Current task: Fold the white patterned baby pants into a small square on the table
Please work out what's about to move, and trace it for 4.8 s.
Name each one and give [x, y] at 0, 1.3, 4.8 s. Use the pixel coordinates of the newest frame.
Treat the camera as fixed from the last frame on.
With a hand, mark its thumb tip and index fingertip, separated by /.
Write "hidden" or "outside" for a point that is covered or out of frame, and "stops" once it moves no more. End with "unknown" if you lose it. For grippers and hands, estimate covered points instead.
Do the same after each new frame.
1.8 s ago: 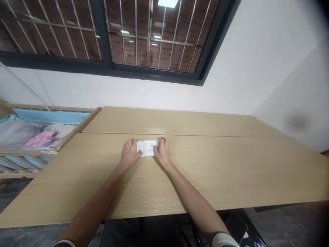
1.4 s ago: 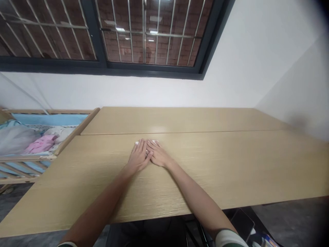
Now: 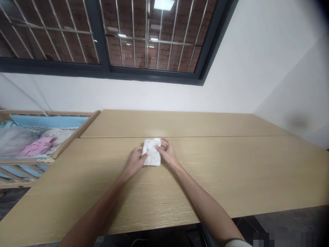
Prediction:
white patterned baby pants: [152, 152] [152, 153] [126, 235]
left hand: [146, 152]/[145, 148] [150, 158]/[146, 157] unknown
right hand: [156, 146]/[161, 137] [156, 147]/[159, 136] [170, 180]/[169, 167]

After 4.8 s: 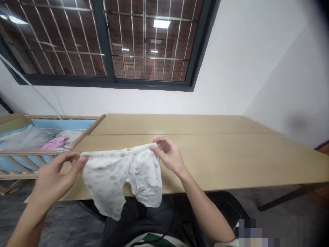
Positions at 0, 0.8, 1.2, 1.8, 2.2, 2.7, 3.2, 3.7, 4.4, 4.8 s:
white patterned baby pants: [125, 174] [145, 162] [144, 158] [143, 160] [137, 162] [134, 166] [130, 158] [132, 165] [132, 162] [133, 171]
right hand: [152, 146]/[153, 142] [157, 136]/[157, 136] [157, 136]/[158, 135] unknown

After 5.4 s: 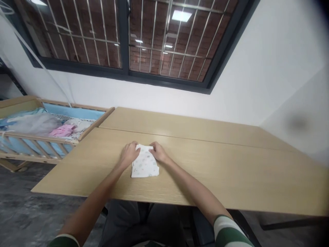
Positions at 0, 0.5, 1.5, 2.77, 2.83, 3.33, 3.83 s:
white patterned baby pants: [145, 163] [145, 159] [147, 163] [151, 152] [150, 155] [151, 155] [155, 150]
left hand: [140, 148]/[139, 144] [152, 189]/[149, 181] [135, 172]/[138, 173] [156, 158]/[152, 148] [151, 160]/[149, 149] [149, 165]/[148, 153] [149, 155]/[147, 151]
right hand: [151, 148]/[151, 144] [133, 183]/[122, 174] [154, 191]/[150, 169] [147, 165]/[145, 152] [149, 164]/[148, 151] [155, 165]/[155, 150] [158, 145]/[160, 138]

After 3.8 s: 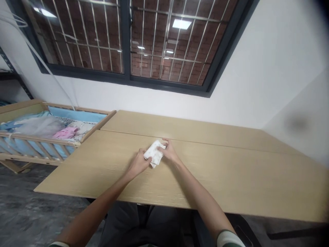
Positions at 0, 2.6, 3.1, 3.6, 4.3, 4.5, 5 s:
white patterned baby pants: [154, 153] [88, 234] [75, 243] [133, 179] [151, 172] stops
left hand: [149, 157]/[146, 153] [77, 235]/[82, 231] unknown
right hand: [157, 148]/[160, 141] [85, 227]/[96, 206] [120, 217]/[117, 208] [167, 159]/[166, 152] [166, 143]/[166, 144] stops

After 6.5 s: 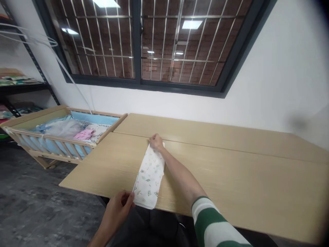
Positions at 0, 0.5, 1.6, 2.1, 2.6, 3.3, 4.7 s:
white patterned baby pants: [150, 176] [151, 171] [157, 172] [162, 170] [163, 163] [161, 164] [162, 160]
left hand: [134, 192]/[133, 201] [149, 222]/[147, 201] [142, 208]/[153, 203] [156, 167]/[157, 163] [164, 162]/[161, 155] [169, 191]/[163, 176] [153, 162]/[154, 155]
right hand: [151, 139]/[151, 137] [134, 195]/[126, 181] [160, 210]/[156, 193] [168, 168]/[167, 164] [164, 150]/[164, 144] [158, 153]/[155, 146] [168, 158]/[171, 152]

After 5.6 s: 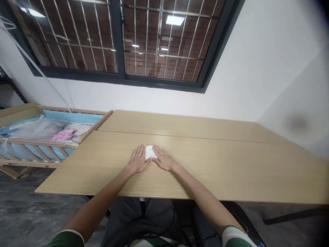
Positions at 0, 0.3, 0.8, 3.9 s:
white patterned baby pants: [150, 152] [150, 153] [150, 149] [72, 233]
right hand: [152, 158]/[152, 147] [154, 160]/[151, 148] [153, 144]/[156, 134] [109, 212]/[104, 199]

